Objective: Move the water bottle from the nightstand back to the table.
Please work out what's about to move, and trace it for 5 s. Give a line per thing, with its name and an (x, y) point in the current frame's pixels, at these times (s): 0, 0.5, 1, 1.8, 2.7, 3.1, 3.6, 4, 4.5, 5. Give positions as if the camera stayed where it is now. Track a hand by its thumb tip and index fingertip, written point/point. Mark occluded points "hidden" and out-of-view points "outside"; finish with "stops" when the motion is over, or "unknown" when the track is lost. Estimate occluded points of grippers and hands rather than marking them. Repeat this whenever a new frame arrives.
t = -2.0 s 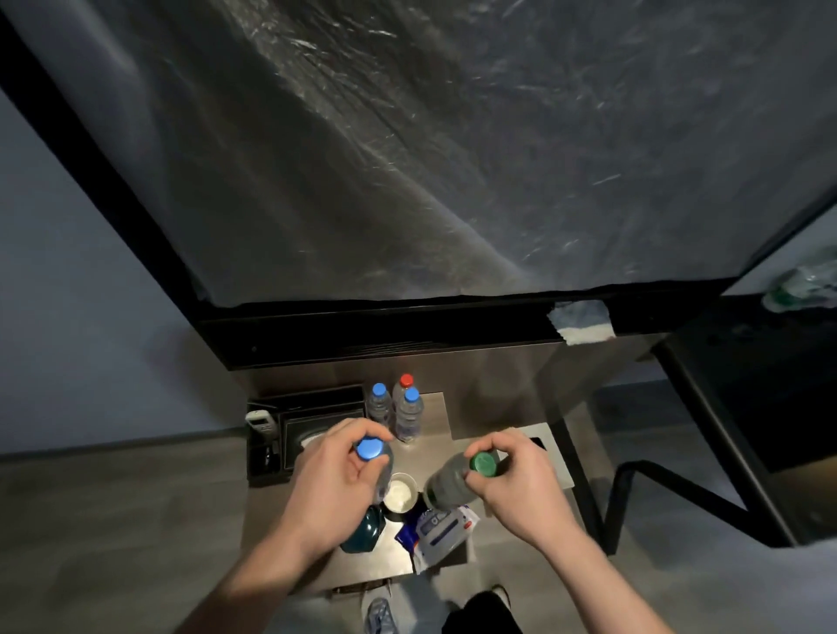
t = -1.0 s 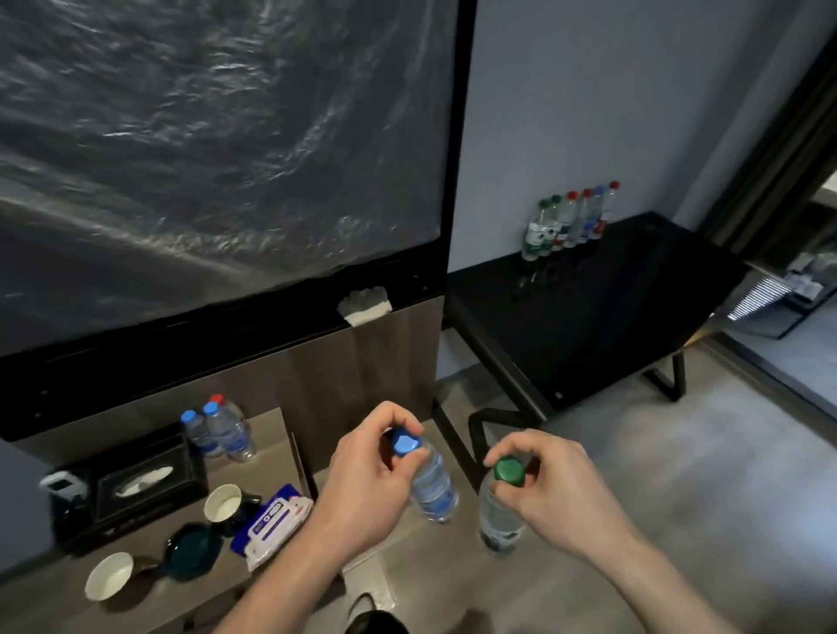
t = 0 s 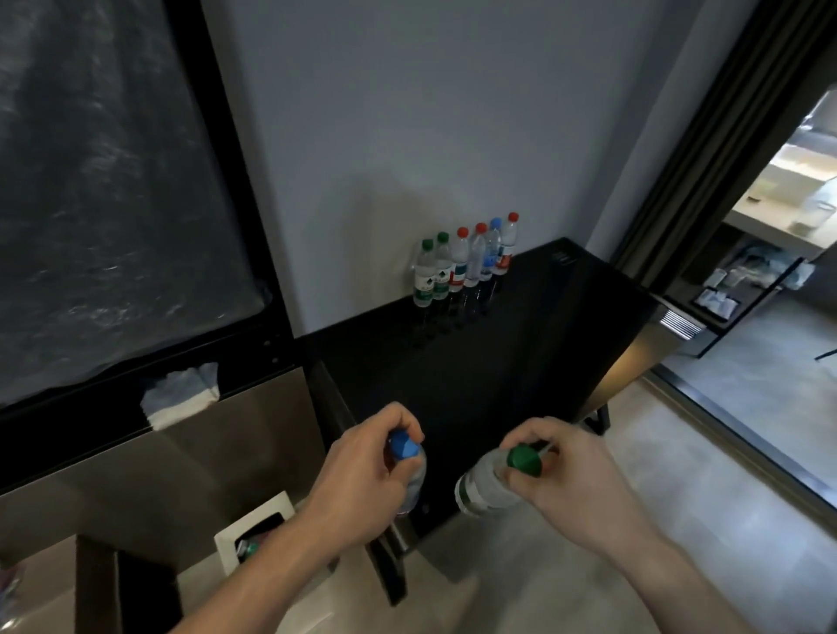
blue-capped water bottle: (409, 476) (475, 419) (531, 372) (462, 315) (411, 295) (404, 291) (415, 284) stops
green-capped water bottle: (492, 482) (566, 414) (627, 349) (589, 279) (537, 245) (520, 243) stops
left hand: (419, 451)/(420, 437) (504, 383)/(510, 366) (560, 327)/(562, 315) (482, 274)/(480, 261) (421, 256)/(419, 249) (412, 249)/(411, 243) (432, 248)/(420, 235) (521, 281)/(506, 270) (544, 360)/(508, 346) (542, 492)/(494, 478)
right hand: (502, 473)/(502, 454) (584, 383)/(585, 368) (640, 317)/(639, 304) (599, 247)/(598, 238) (544, 220)/(541, 215) (526, 219)/(523, 214) (533, 218)/(525, 208) (556, 252)/(538, 241) (570, 308)/(539, 295) (561, 406)/(516, 389)

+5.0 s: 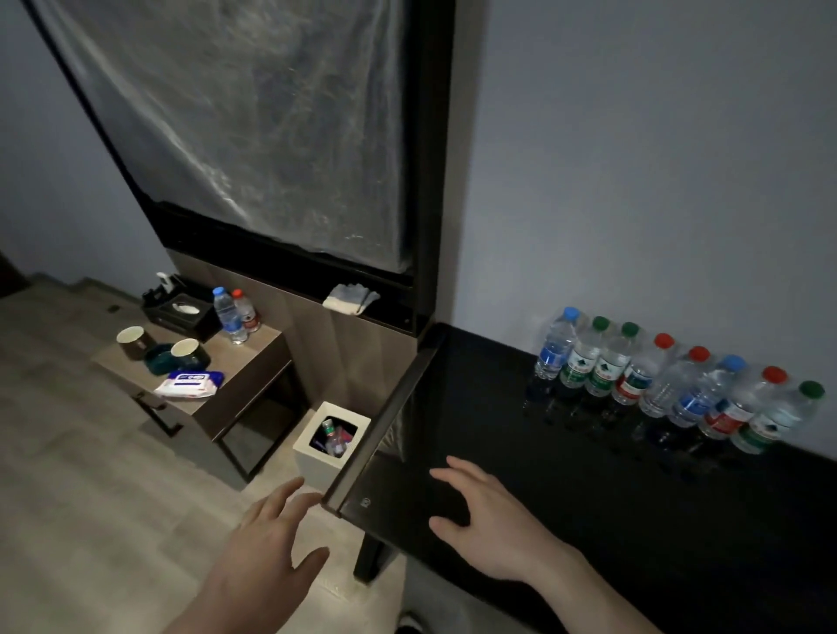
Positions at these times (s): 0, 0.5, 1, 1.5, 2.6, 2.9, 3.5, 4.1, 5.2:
small blue-capped water bottle: hidden hidden (220, 303) (220, 303) (220, 303) (220, 303) (225, 301) (169, 284) (50, 315)
blue-capped water bottle: (229, 316) (229, 316) (229, 316) (229, 316) (226, 315) (235, 331) (244, 338) (226, 322) (129, 378)
left hand: (333, 539)/(325, 483) (201, 475)/(196, 436) (120, 383)/(117, 358) (78, 332)/(92, 313) (146, 279)/(163, 277) (168, 285)/(182, 283) (210, 301)/(223, 295) (157, 282)/(157, 272) (39, 303)/(33, 294)
right hand: (430, 515)/(426, 461) (294, 449)/(305, 414) (207, 346)/(221, 326) (165, 326)/(192, 309) (203, 295)/(209, 284) (212, 309)/(220, 299) (222, 309)/(218, 307) (200, 290)/(196, 286) (74, 340)/(71, 327)

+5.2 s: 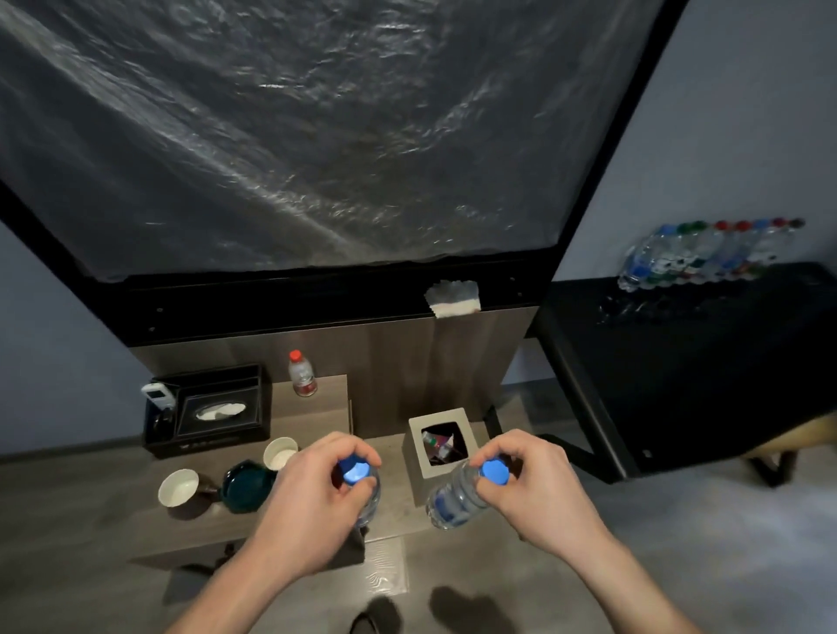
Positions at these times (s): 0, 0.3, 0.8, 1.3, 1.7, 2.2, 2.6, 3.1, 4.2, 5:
small blue-capped water bottle: (362, 490) (553, 500) outside outside outside outside outside outside outside outside
blue-capped water bottle: (462, 497) (710, 546) outside outside outside outside outside outside outside outside
left hand: (371, 480)/(378, 471) (544, 487)/(558, 478) (786, 481)/(809, 478) (834, 370)/outside outside outside outside outside (829, 240)/(811, 232) outside/(829, 223)
right hand: (482, 486)/(477, 472) (648, 513)/(649, 496) outside outside outside outside outside outside outside outside

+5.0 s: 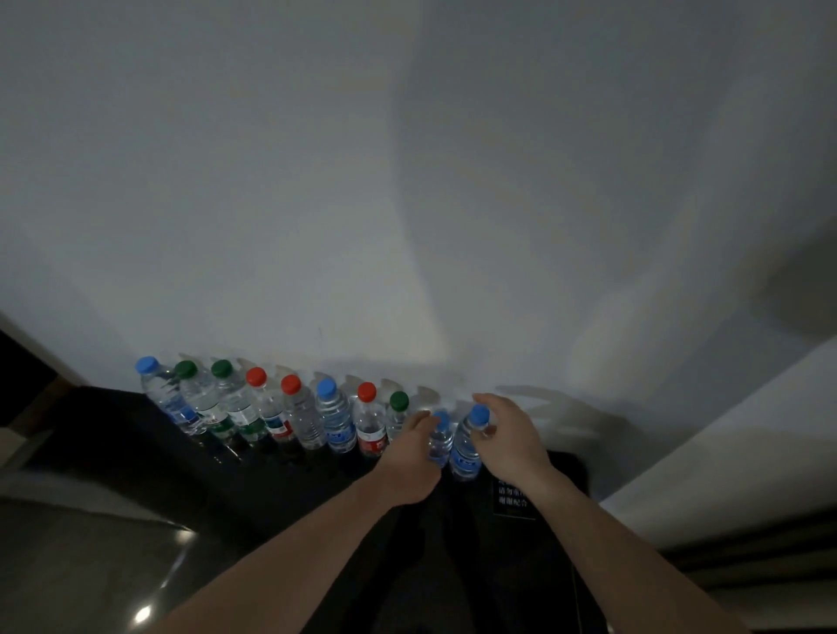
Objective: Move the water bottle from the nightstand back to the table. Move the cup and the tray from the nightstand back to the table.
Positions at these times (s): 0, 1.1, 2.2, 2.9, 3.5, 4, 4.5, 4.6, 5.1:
left hand: (423, 464)/(437, 415) outside outside outside outside outside outside outside outside
right hand: (476, 430)/(474, 396) outside outside outside outside outside outside outside outside

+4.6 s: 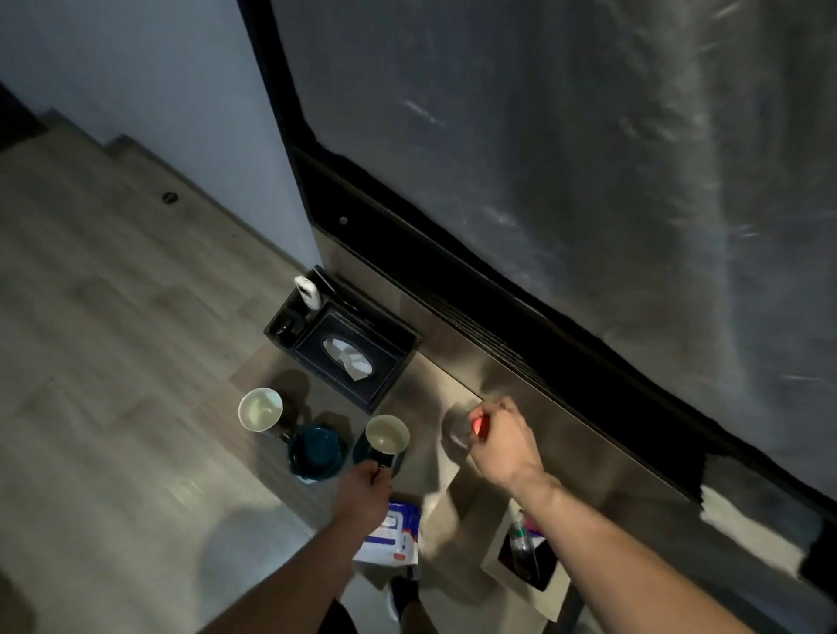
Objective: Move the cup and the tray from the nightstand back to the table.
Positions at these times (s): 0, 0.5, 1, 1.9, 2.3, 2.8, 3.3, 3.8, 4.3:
red-capped water bottle: (468, 429) (513, 587) outside hidden hidden hidden hidden hidden outside
dark green mug with white inside: (385, 441) (404, 519) outside hidden hidden hidden hidden hidden hidden
left hand: (385, 474)/(384, 489) (373, 550)/(355, 590) outside unknown
right hand: (478, 443)/(468, 426) outside/(525, 622) outside unknown

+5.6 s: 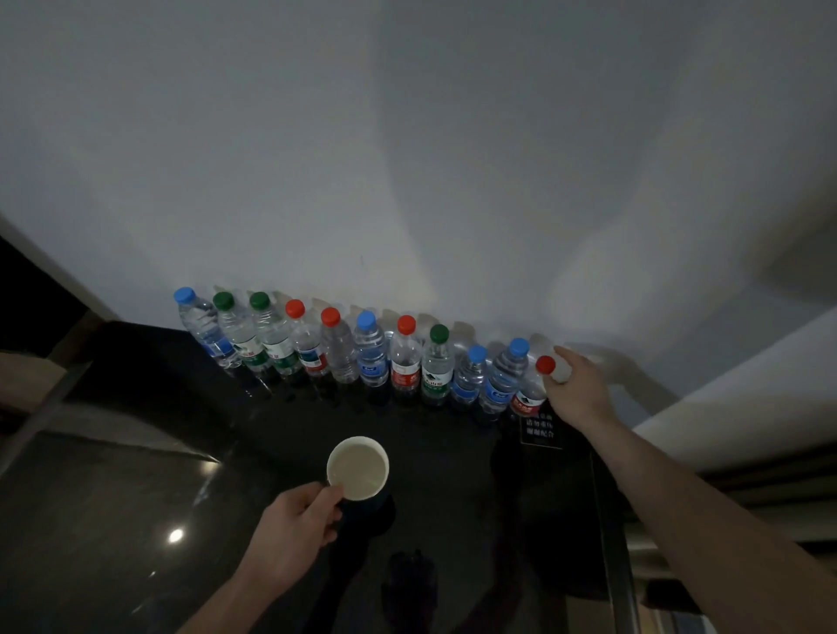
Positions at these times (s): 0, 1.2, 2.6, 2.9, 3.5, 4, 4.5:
dark green mug with white inside: (358, 473) (573, 438) (574, 416) (574, 416) (574, 416) hidden hidden
left hand: (338, 483)/(343, 519) (422, 476)/(433, 466) (323, 519)/(337, 505) (212, 604)/(222, 570) outside outside outside
right hand: (545, 374)/(557, 348) (584, 455)/(591, 433) (511, 466)/(523, 425) (355, 546)/(359, 488) outside outside outside

